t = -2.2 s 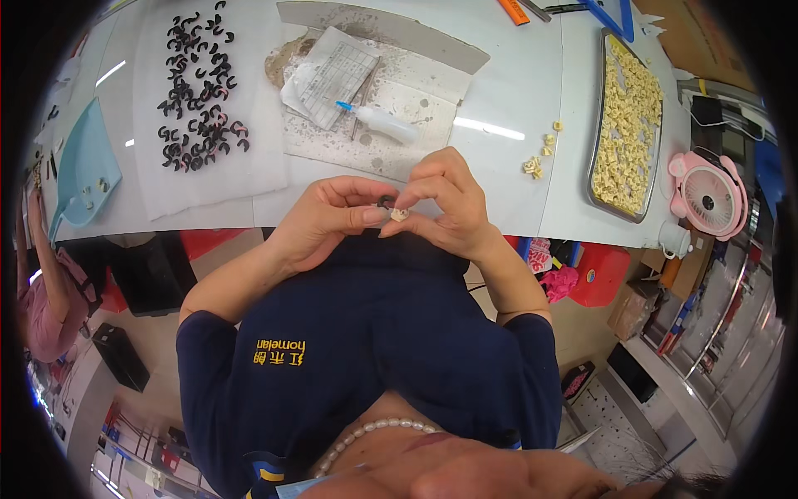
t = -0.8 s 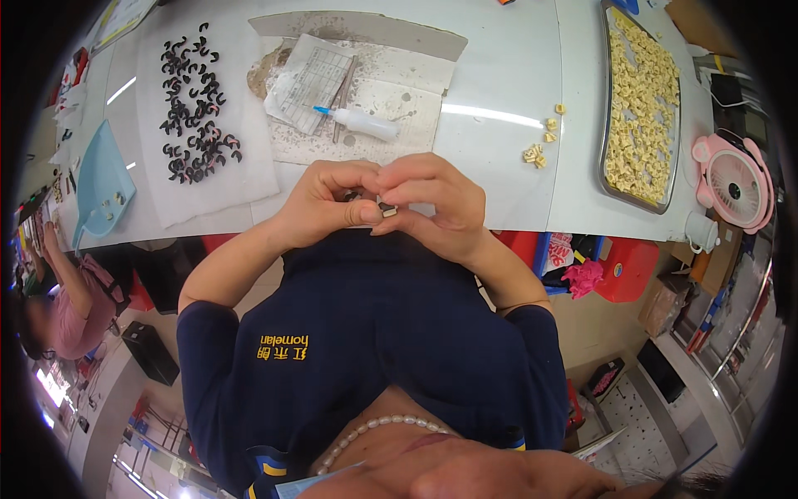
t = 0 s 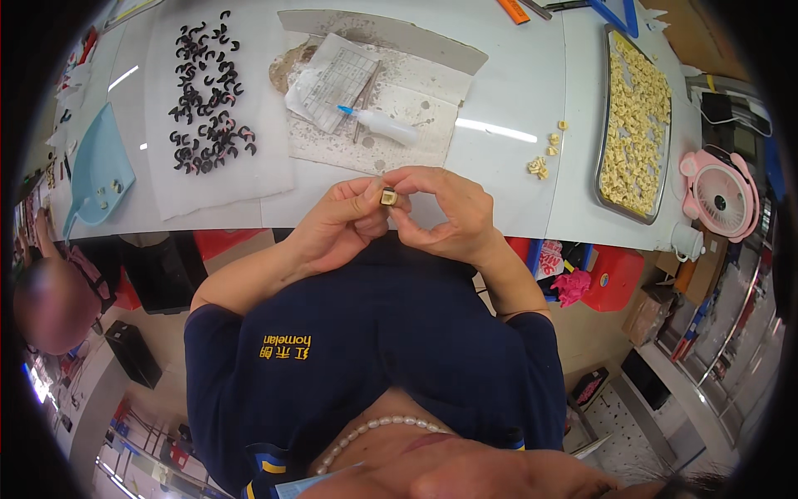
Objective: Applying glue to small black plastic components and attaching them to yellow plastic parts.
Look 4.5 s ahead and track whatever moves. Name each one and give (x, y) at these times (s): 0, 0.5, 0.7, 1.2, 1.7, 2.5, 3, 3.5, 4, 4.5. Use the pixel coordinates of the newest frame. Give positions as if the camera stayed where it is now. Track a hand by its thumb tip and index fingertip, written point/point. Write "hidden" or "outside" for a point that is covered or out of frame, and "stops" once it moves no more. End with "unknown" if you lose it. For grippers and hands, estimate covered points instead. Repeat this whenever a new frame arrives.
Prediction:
white glue bottle with blue nozzle: (385, 126) (385, 126) (385, 126) (390, 129) (451, 211) (446, 225) (443, 234) (437, 238) (418, 120) (392, 123)
black curved plastic piece: (388, 191) (272, 191) (276, 190) (284, 188) (339, 214) (335, 214) (339, 215) (335, 213) (322, 204) (335, 198)
small yellow plastic part: (389, 198) (346, 191) (327, 188) (291, 183) (347, 209) (343, 209) (347, 210) (344, 208) (329, 198) (344, 195)
black curved plastic piece: hidden hidden hidden (314, 181) (373, 201) (371, 202) (376, 204) (372, 203) (358, 195) (369, 192)
left hand: (374, 187)/(400, 195) (287, 197)/(295, 180) (235, 159)/(256, 138) (312, 189)/(318, 167) (371, 214)/(376, 189) (370, 215)/(375, 188) (375, 217)/(380, 190) (372, 215)/(375, 189) (357, 209)/(359, 182) (368, 207)/(372, 177)
right hand: (402, 207)/(401, 186) (399, 209)/(410, 167) (410, 198)/(415, 174) (409, 150)/(419, 122) (448, 222)/(461, 202) unknown

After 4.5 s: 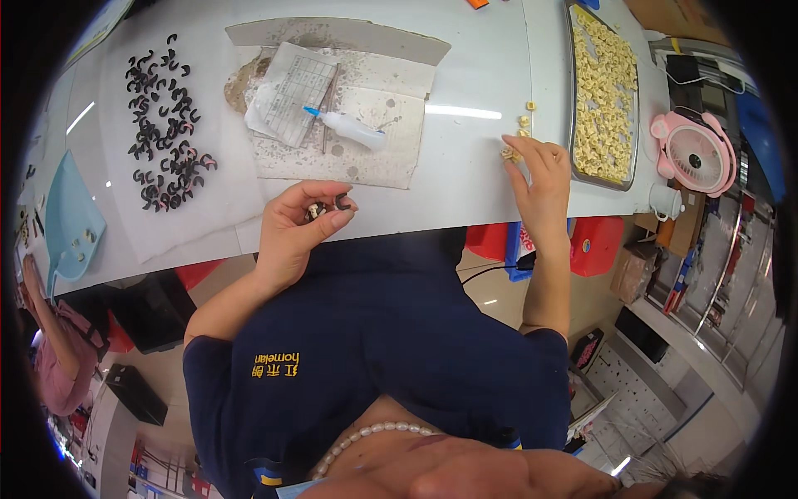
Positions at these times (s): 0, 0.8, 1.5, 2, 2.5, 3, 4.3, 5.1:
white glue bottle with blue nozzle: (353, 130) (353, 130) (353, 130) (353, 130) (353, 130) (353, 130) (353, 130) (430, 201)
black curved plastic piece: (342, 202) (361, 205) (353, 230) (373, 212) (370, 200) (353, 195) hidden hidden
small yellow plastic part: (509, 153) (368, 205) (359, 234) (380, 215) (370, 208) (353, 203) hidden hidden
left hand: (343, 218)/(343, 187) (352, 210)/(366, 194) (347, 235)/(350, 222) (365, 215)/(384, 201) (352, 198)/(380, 202) (334, 195)/(365, 197) (221, 166)/(212, 166) (330, 217)/(331, 189)
right hand: (514, 161)/(510, 143) (376, 208)/(364, 187) (359, 241)/(353, 219) (378, 221)/(385, 202) (381, 214)/(386, 193) (359, 208)/(360, 183) (383, 160)/(382, 143) (425, 207)/(433, 183)

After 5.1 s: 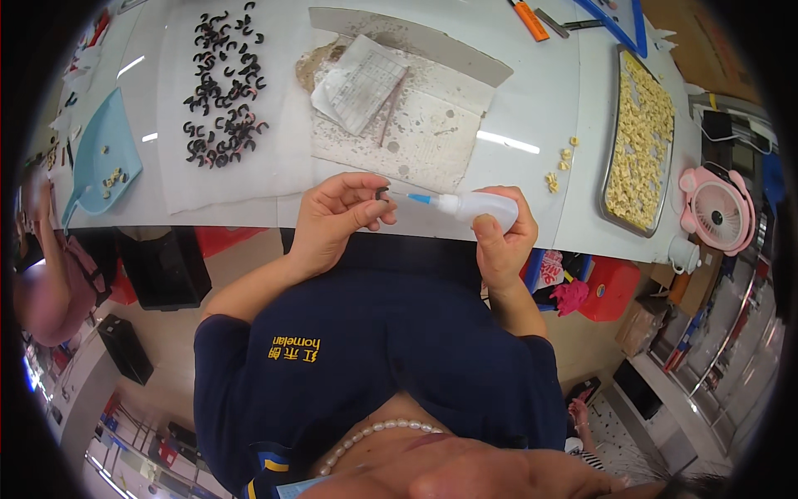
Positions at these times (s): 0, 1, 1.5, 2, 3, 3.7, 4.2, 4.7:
white glue bottle with blue nozzle: (478, 208) (460, 240) (465, 240) (460, 250) (433, 113) stops
black curved plastic piece: (382, 193) (397, 208) (397, 209) (396, 209) (368, 188) (377, 192) (396, 196) (414, 195)
small yellow plastic part: hidden hidden hidden hidden hidden (539, 170) (508, 178) (427, 200)
left hand: (377, 207)/(382, 181) (392, 221)/(398, 194) (393, 223)/(399, 197) (392, 223)/(396, 197) (364, 202)/(365, 172) (376, 202)/(376, 175) (390, 211)/(395, 183) (403, 201)/(415, 185)
right hand: (471, 213)/(480, 194) (438, 240)/(463, 227) (444, 240)/(469, 230) (440, 251)/(464, 237) (487, 155)/(509, 145) (544, 180)/(549, 171) (502, 184)/(512, 168) (431, 206)/(425, 177)

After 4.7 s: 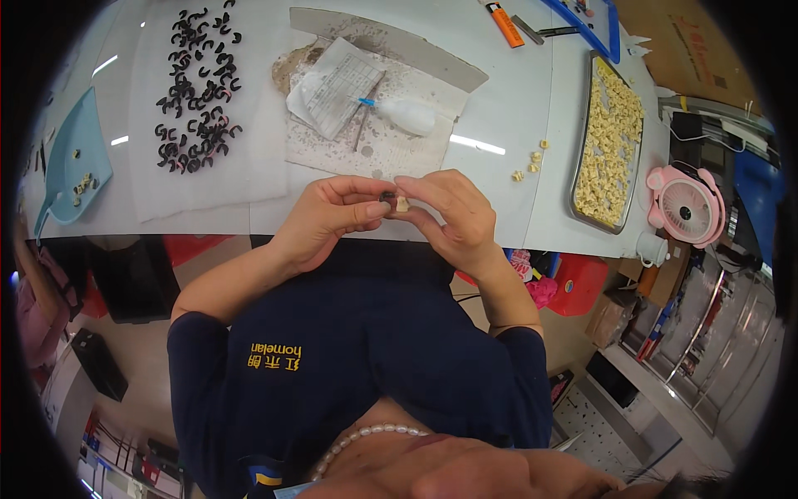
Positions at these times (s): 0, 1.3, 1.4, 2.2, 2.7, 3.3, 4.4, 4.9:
white glue bottle with blue nozzle: (407, 115) (407, 115) (407, 115) (407, 115) (407, 115) (426, 137) (445, 242) (444, 245)
black curved plastic piece: (388, 200) (381, 212) (383, 210) (388, 197) hidden hidden (335, 219) (337, 220)
small yellow plastic part: (401, 205) (387, 218) (387, 216) (388, 204) hidden hidden (342, 215) (344, 217)
black curved plastic piece: hidden hidden hidden hidden hidden (299, 155) (373, 210) (375, 211)
left hand: (377, 205)/(388, 189) (376, 219)/(392, 206) (376, 214)/(393, 205) (377, 195)/(397, 202) (231, 134)/(239, 126) (289, 133)/(305, 133) (369, 221)/(374, 197) (370, 224)/(376, 201)
right hand: (405, 209)/(400, 182) (381, 224)/(391, 200) (383, 223)/(394, 199) (395, 218)/(404, 188) (428, 158)/(432, 148) (410, 153)/(430, 138) (427, 243)/(448, 233) (426, 241)/(444, 237)

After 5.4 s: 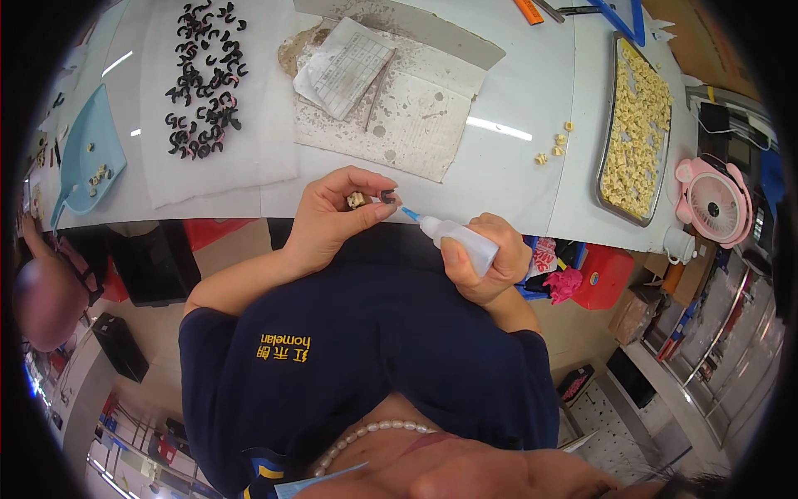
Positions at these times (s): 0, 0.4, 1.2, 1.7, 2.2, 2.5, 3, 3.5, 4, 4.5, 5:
white glue bottle with blue nozzle: (460, 241) (457, 240) (399, 125) stops
small yellow plastic part: (357, 198) (354, 200) (337, 182) (368, 189) (360, 192) (358, 189) (378, 197) (396, 195) (384, 187) hidden hidden
black curved plastic piece: (388, 196) (384, 197) (364, 176) (401, 185) (395, 190) (392, 187) (398, 204) (422, 220) (415, 204) (412, 194) (419, 180)
small yellow plastic part: hidden hidden (570, 126) (510, 140) (407, 197) (399, 187) (407, 205) (426, 224) (421, 206) (416, 193) (422, 183)
left hand: (384, 210)/(387, 185) (382, 212)/(383, 187) (362, 192)/(365, 163) (396, 200)/(402, 174) (384, 199)/(397, 181) (383, 194)/(394, 181) (393, 208)/(409, 195) (412, 228)/(419, 214) (409, 211)/(419, 193) (401, 187)/(424, 183) (408, 175)/(429, 186)
right hand: (439, 238)/(462, 232) (437, 236)/(459, 232) (563, 128)/(572, 123) (509, 144)/(511, 130) (411, 201)/(406, 170) (406, 195)/(394, 162) (410, 209)/(407, 183) (418, 239)/(432, 219) (419, 215)/(422, 192) (410, 203)/(429, 178) (424, 193)/(444, 149)

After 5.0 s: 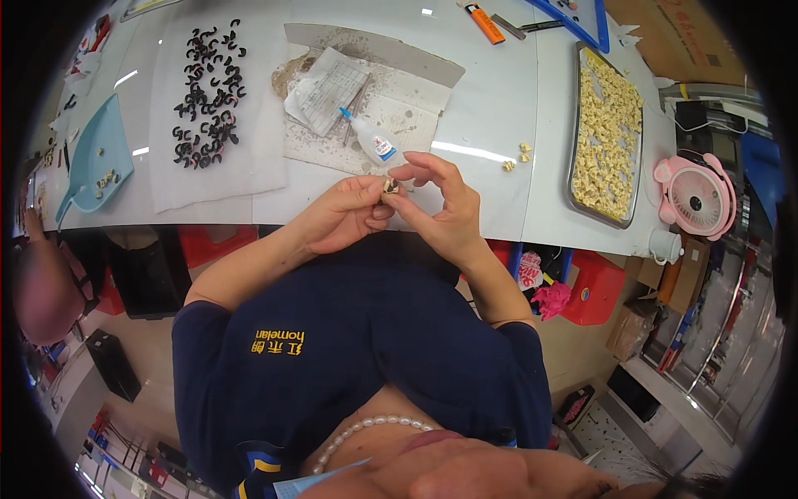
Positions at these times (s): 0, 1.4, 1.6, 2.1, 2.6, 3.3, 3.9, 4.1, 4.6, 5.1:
white glue bottle with blue nozzle: (374, 142) (374, 142) (374, 142) (374, 142) (374, 142) (374, 142) (379, 137) (382, 142) (418, 168) (443, 207)
small yellow plastic part: hidden hidden (358, 186) (364, 156) hidden hidden hidden hidden hidden hidden
black curved plastic piece: (390, 186) (422, 159) hidden hidden hidden hidden hidden hidden hidden hidden
small yellow plastic part: (393, 188) (392, 203) (380, 192) (397, 168) (428, 184) (435, 168) stops
black curved plastic piece: hidden hidden hidden hidden hidden hidden (236, 142) (245, 134) (350, 183) (360, 192)
left hand: (380, 182)/(401, 193) (382, 202)/(395, 202) (372, 199)/(386, 184) (391, 180)/(399, 160) (424, 194)/(431, 176) (201, 153)/(196, 138) (232, 153)/(229, 140) (242, 139)/(238, 129) (334, 179)/(346, 168) (353, 198)/(362, 182)
right hand: (395, 197)/(410, 156) (438, 157)/(418, 134) (503, 43)/(494, 29) outside (452, 184)/(449, 143) (441, 169)/(440, 147) (381, 151)/(396, 122) (380, 155)/(393, 129) (407, 179)/(418, 167) (429, 210)/(445, 203)

